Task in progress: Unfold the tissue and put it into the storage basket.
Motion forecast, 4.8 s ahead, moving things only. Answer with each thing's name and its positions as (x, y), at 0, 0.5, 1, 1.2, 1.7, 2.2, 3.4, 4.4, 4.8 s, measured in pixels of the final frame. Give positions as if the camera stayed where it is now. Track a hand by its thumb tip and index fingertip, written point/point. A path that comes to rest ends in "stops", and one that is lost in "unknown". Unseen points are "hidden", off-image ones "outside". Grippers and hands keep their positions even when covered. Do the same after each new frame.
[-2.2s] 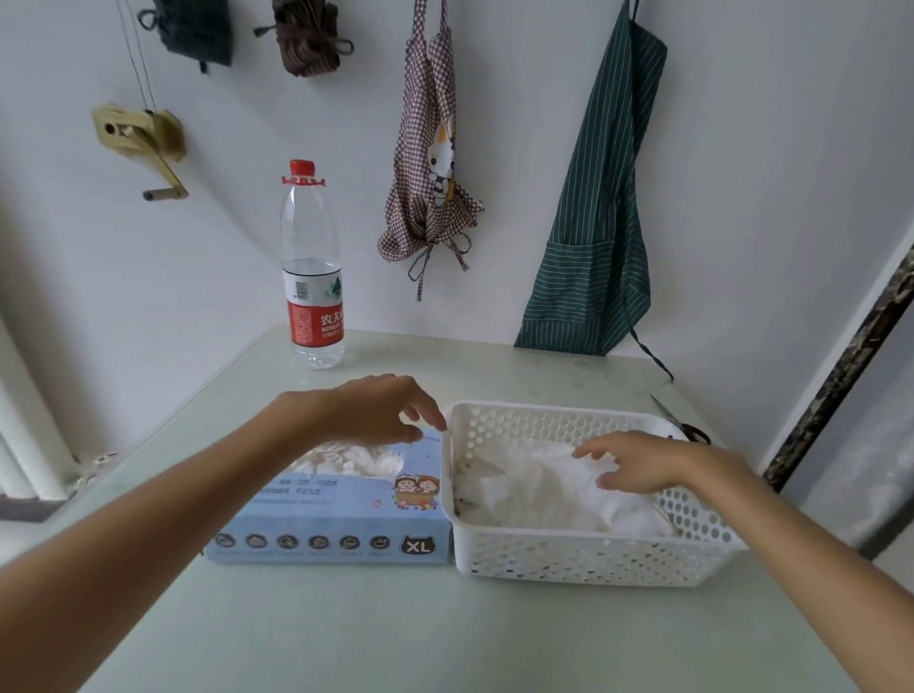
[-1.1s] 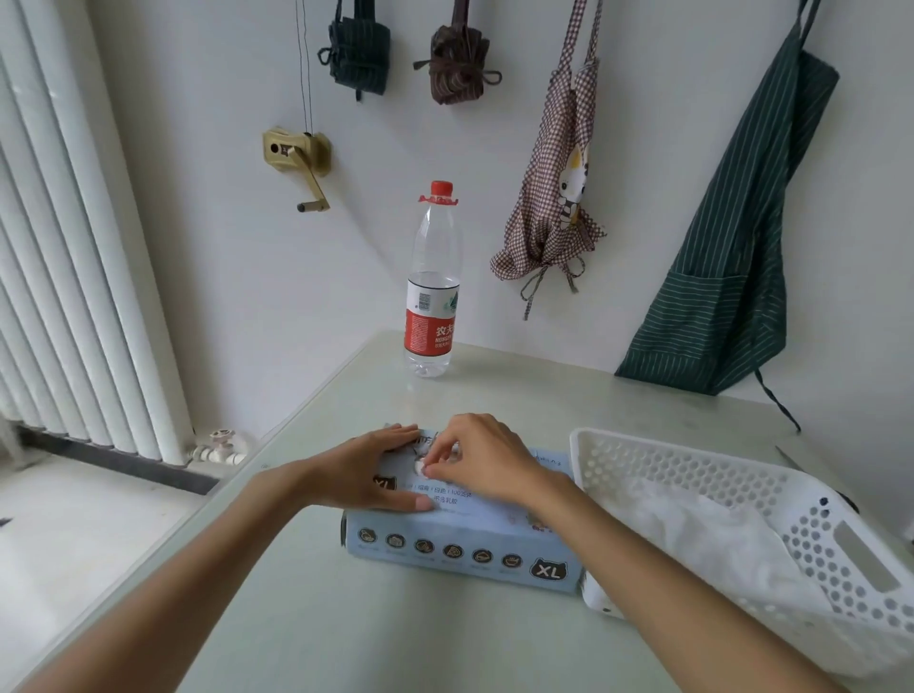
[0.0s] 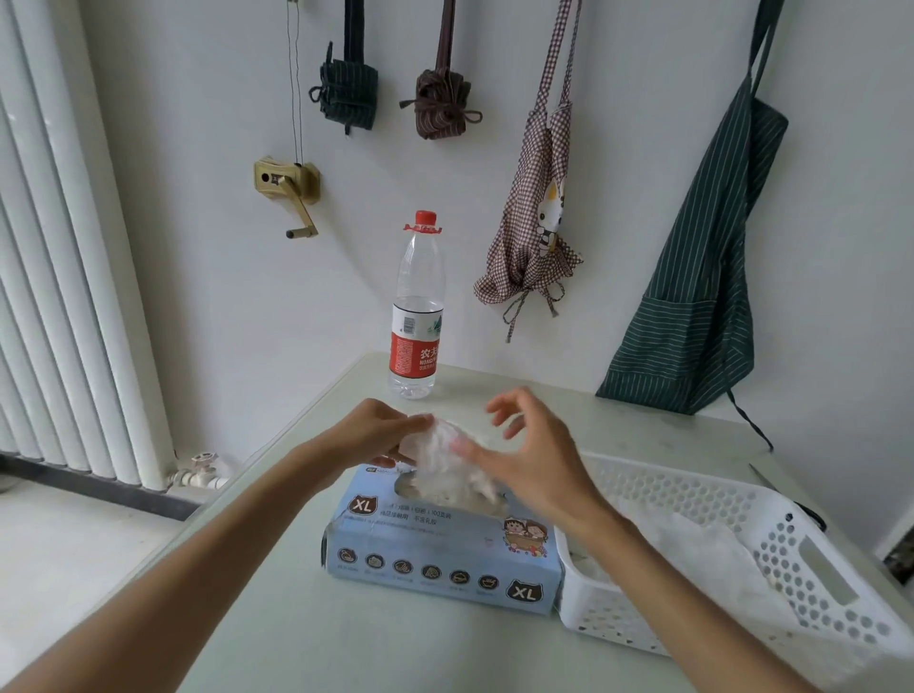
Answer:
white disposable glove: (446, 454) (460, 456) (514, 430) (515, 431) (569, 425) (641, 439) (780, 483) (679, 529) (689, 555)
left hand: (433, 417)/(431, 445) (446, 451)/(436, 439) (393, 477)/(412, 465) (430, 450)/(436, 461) (547, 371)/(552, 366) (626, 372)/(633, 367) (654, 414)/(659, 398) (644, 452)/(641, 448) (683, 508)/(676, 508)
right hand: (448, 444)/(484, 409) (477, 450)/(494, 485) (537, 418)/(525, 427) (539, 414)/(527, 431) (607, 365)/(589, 397) (683, 413)/(641, 415) (797, 378)/(792, 393) (732, 482)/(740, 518) (761, 521)/(774, 541)

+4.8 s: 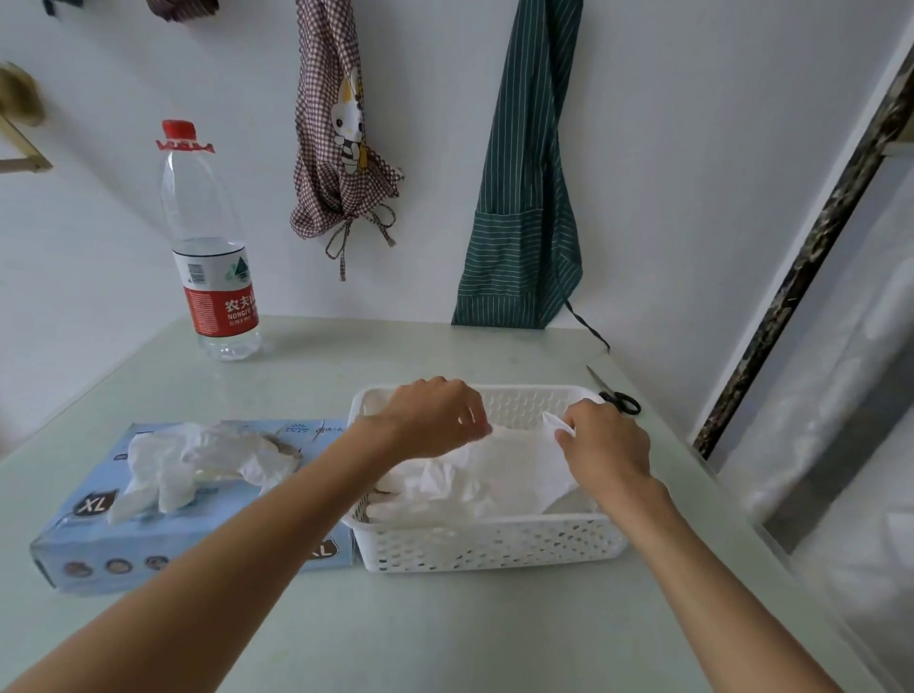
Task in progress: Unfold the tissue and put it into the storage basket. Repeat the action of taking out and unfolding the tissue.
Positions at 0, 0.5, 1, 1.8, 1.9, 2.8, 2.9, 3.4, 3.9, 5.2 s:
white disposable glove: (493, 469) (495, 471) (485, 470) (488, 478) (489, 476) (467, 480) (467, 480) (467, 480) (467, 480) hidden
white disposable glove: (197, 462) (197, 462) (197, 462) (197, 462) (197, 462) (187, 457) (201, 456) (222, 417) (294, 381) (475, 448)
left hand: (491, 423)/(489, 424) (414, 473)/(436, 476) (413, 503)/(417, 496) (443, 528)/(469, 446) (448, 524)/(469, 441) (177, 460)/(191, 422) (190, 459)/(195, 427) (201, 383)/(223, 330) (244, 343)/(267, 377) (428, 374)/(448, 387)
right hand: (566, 419)/(575, 436) (597, 432)/(558, 412) (568, 479)/(542, 460) (524, 518)/(518, 448) (528, 516)/(522, 441) (205, 470)/(234, 414) (244, 446)/(247, 429) (244, 368)/(262, 354) (322, 278)/(324, 294) (554, 406)/(548, 408)

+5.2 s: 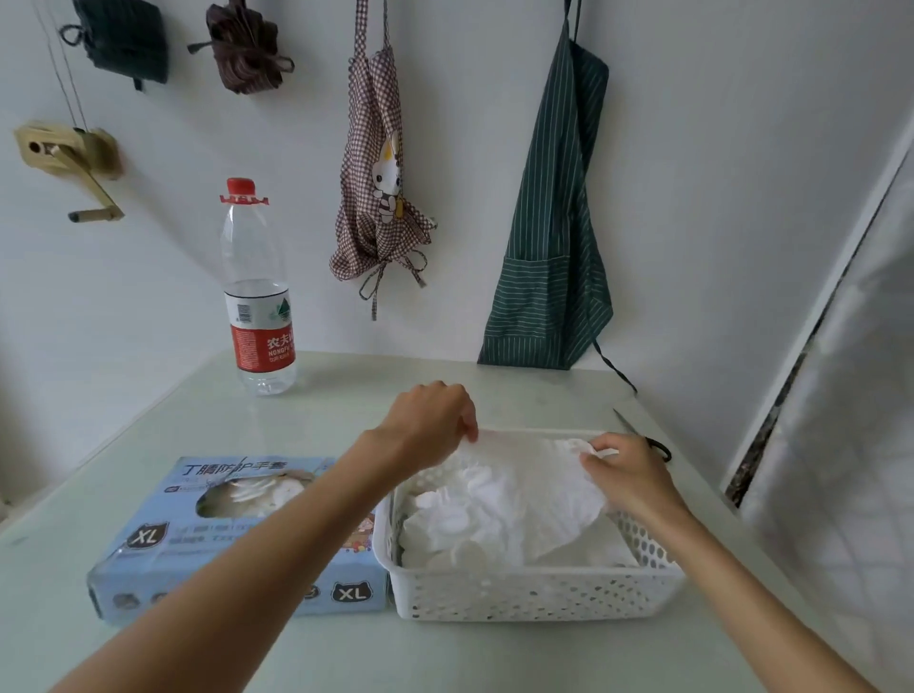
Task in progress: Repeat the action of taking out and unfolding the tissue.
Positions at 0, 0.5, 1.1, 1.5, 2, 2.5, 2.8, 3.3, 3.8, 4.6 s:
white disposable glove: (507, 493) (509, 509) (519, 518) (521, 519) (525, 519) (502, 524) stops
white disposable glove: hidden hidden hidden hidden hidden hidden (278, 502) (280, 512) (279, 432) (321, 410)
left hand: (461, 417)/(481, 430) (447, 496)/(454, 473) (483, 465)/(509, 454) (475, 561)/(490, 483) (472, 559)/(481, 481) (413, 467)/(424, 419) (208, 557)/(235, 455) (236, 561)/(229, 464) (210, 562)/(229, 466) (252, 401)/(266, 386)
right hand: (585, 452)/(580, 454) (576, 471)/(567, 448) (584, 467)/(559, 463) (570, 555)/(536, 484) (575, 542)/(562, 478) (568, 465)/(542, 451) (294, 488)/(289, 494) (278, 474)/(278, 470) (286, 355)/(277, 349) (332, 406)/(337, 399)

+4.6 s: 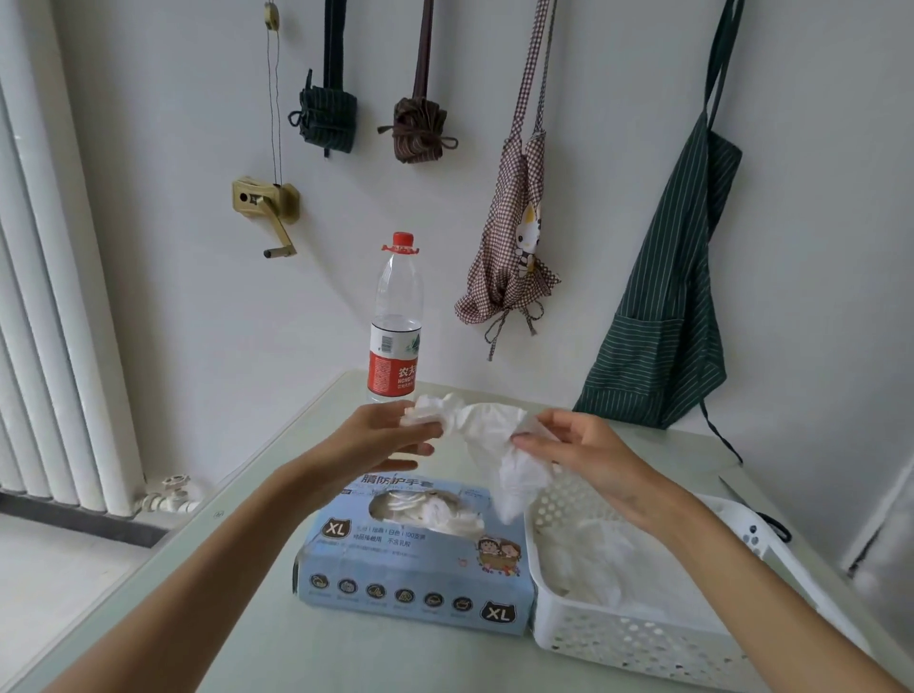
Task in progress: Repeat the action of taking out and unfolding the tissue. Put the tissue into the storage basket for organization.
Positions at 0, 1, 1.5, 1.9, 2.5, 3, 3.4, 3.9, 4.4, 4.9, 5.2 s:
white disposable glove: (497, 443) (594, 502) (623, 494) (619, 499) (675, 510) (721, 457) (696, 449) (621, 496) (645, 562) stops
left hand: (441, 428)/(445, 415) (578, 446)/(592, 468) (587, 443)/(606, 463) (561, 470)/(581, 473) (648, 441)/(646, 444) (626, 424)/(627, 434) (595, 420)/(599, 423) (561, 394)/(581, 404) (627, 487)/(637, 494) (604, 577)/(593, 560) (589, 563)/(577, 568)
right hand: (511, 442)/(512, 436) (635, 533)/(623, 453) (646, 497)/(632, 482) (668, 453)/(659, 438) (714, 480)/(701, 469) (731, 352)/(722, 360) (761, 372)/(773, 366) (712, 446)/(695, 432) (750, 581)/(712, 528) (756, 588)/(724, 555) (759, 584)/(725, 552)

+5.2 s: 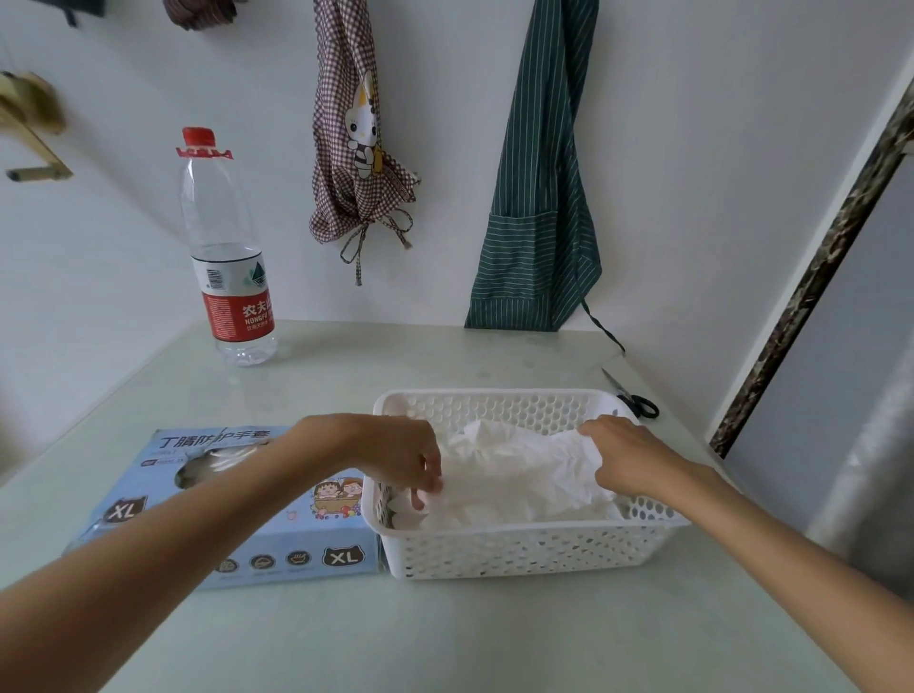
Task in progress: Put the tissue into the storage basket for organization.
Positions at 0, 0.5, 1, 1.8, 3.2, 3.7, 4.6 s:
white disposable glove: (511, 473) (539, 478) (503, 481) (290, 526) stops
white disposable glove: hidden hidden hidden hidden (269, 458) (286, 449) (269, 459)
left hand: (445, 482)/(438, 488) (496, 502)/(498, 431) (451, 525)/(463, 446) (201, 453)/(207, 406) (238, 447)/(217, 390) (250, 451)/(263, 426) (232, 463)/(188, 431)
right hand: (617, 465)/(592, 440) (612, 440)/(570, 413) (589, 523)/(554, 451) (375, 438)/(360, 413) (318, 441)/(301, 406) (291, 420)/(305, 420) (234, 448)/(250, 425)

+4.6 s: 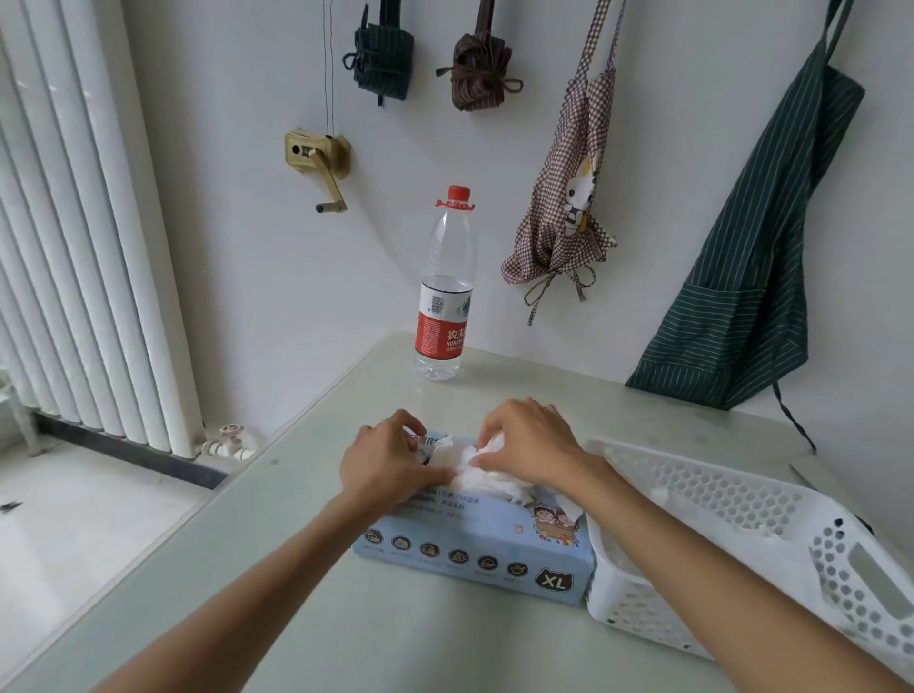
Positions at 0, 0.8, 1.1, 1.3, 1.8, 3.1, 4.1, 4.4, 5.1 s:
white disposable glove: (488, 472) (500, 456) (518, 455) (536, 476) (558, 491) (720, 420) (763, 494) (804, 445) (793, 438)
white disposable glove: hidden hidden hidden (462, 443) (484, 466) (497, 464) (554, 478) stops
left hand: (460, 467)/(426, 430) (454, 451)/(459, 396) (459, 474)/(466, 408) (458, 447)/(479, 400) (477, 465)/(465, 451) (479, 459)/(484, 434) (736, 435)/(715, 431) (689, 440)/(681, 452) (629, 392)/(651, 404)
right hand: (467, 455)/(476, 438) (501, 449)/(512, 410) (529, 436)/(535, 424) (562, 485)/(575, 480) (582, 480)/(590, 474) (738, 386)/(719, 374) (769, 422)/(761, 411) (862, 378)/(829, 372) outside

